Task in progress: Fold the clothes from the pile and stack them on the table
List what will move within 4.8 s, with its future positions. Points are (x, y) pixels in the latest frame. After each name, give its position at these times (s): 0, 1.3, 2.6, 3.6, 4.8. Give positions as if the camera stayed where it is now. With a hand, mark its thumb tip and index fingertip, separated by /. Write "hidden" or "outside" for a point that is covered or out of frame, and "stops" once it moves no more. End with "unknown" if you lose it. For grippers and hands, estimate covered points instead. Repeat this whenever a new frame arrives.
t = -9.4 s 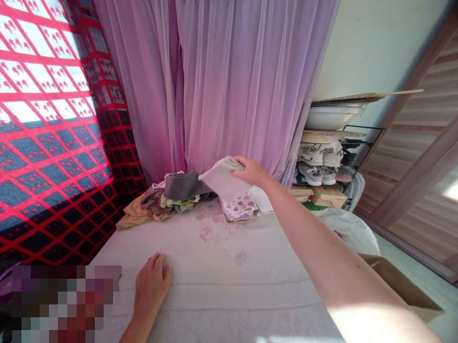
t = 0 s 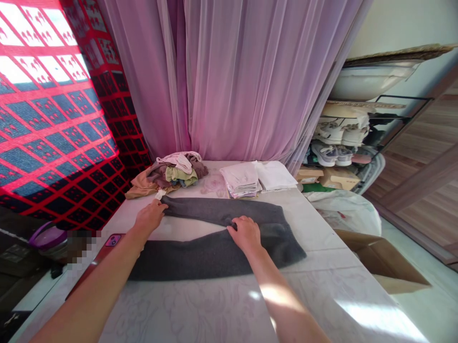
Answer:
dark grey leggings with lace cuffs: (230, 238) (231, 239) (236, 232) stops
left hand: (162, 211)/(166, 209) (183, 212)/(183, 209) (203, 208)/(204, 200) (205, 211)/(204, 203) (207, 210)/(205, 203)
right hand: (230, 225)/(233, 224) (236, 216)/(234, 220) (264, 201)/(263, 199) (230, 200)/(230, 195) (270, 206)/(267, 199)

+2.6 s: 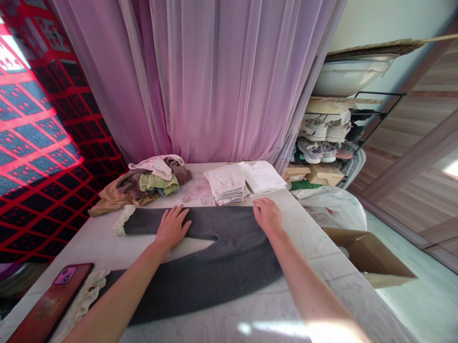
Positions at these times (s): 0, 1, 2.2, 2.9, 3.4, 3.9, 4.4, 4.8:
left hand: (185, 221)/(186, 210) (187, 224)/(187, 214) (189, 224)/(187, 215) (179, 305)/(181, 296) (188, 309)/(178, 318) (214, 242)/(208, 255) (214, 245)/(214, 240) (215, 246)/(207, 242)
right hand: (252, 207)/(251, 205) (215, 208)/(215, 202) (258, 213)/(256, 205) (249, 284)/(245, 285) (248, 289)/(254, 301) (250, 286)/(256, 301) (251, 284)/(255, 299) (275, 218)/(271, 211)

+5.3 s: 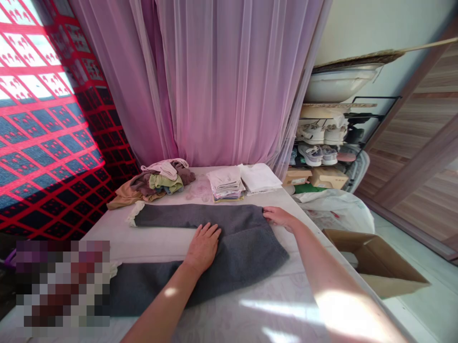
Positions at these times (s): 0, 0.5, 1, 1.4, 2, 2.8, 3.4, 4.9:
dark grey leggings with lace cuffs: (225, 243) (225, 243) (225, 244) (225, 245) (218, 245) stops
left hand: (215, 238)/(222, 231) (218, 241)/(221, 230) (218, 241)/(222, 231) (220, 237)/(221, 229) (160, 210)/(163, 208) (156, 207)/(162, 200) (203, 240)/(210, 236) (158, 222)/(158, 212)
right hand: (262, 216)/(256, 215) (264, 209)/(263, 211) (246, 210)/(246, 213) (253, 217)/(254, 213) (254, 218)/(252, 214) (250, 220)/(246, 215) (250, 219)/(246, 215) (239, 226)/(242, 216)

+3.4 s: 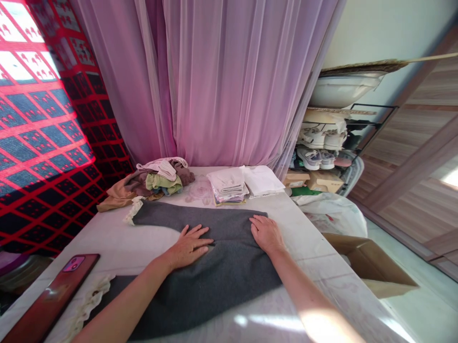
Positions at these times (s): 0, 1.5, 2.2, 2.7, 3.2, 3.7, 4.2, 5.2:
left hand: (206, 248)/(213, 243) (155, 227)/(155, 216) unknown
right hand: (254, 224)/(249, 219) (242, 231)/(245, 220) (223, 219)/(219, 213) (207, 213)/(208, 211) (190, 227)/(185, 219) (186, 230)/(183, 221) (241, 225)/(243, 214) (239, 268)/(234, 269)

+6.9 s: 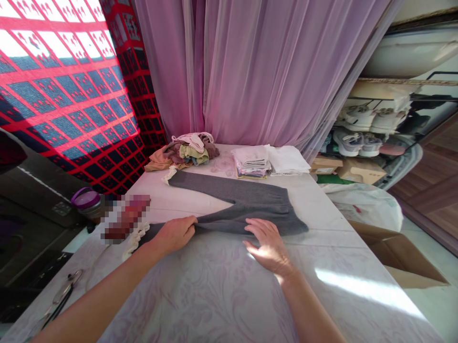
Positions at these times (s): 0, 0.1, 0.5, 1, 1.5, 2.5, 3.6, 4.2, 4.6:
dark grey leggings with lace cuffs: (239, 207) (239, 207) (239, 211) (239, 212) (240, 210) (239, 211) (229, 188) (228, 185) (224, 198)
left hand: (191, 227)/(196, 228) (192, 224)/(196, 225) (206, 238)/(199, 245) (221, 233)/(222, 235) (187, 216)/(182, 222) (178, 253)/(197, 249) (181, 168)/(186, 166) unknown
right hand: (247, 238)/(243, 229) (248, 235)/(242, 228) (256, 239)/(252, 241) (252, 239)/(252, 242) (253, 246)/(250, 237) (236, 249)/(229, 248) (276, 182)/(277, 183) (282, 181)/(280, 179) (300, 218)/(289, 212)

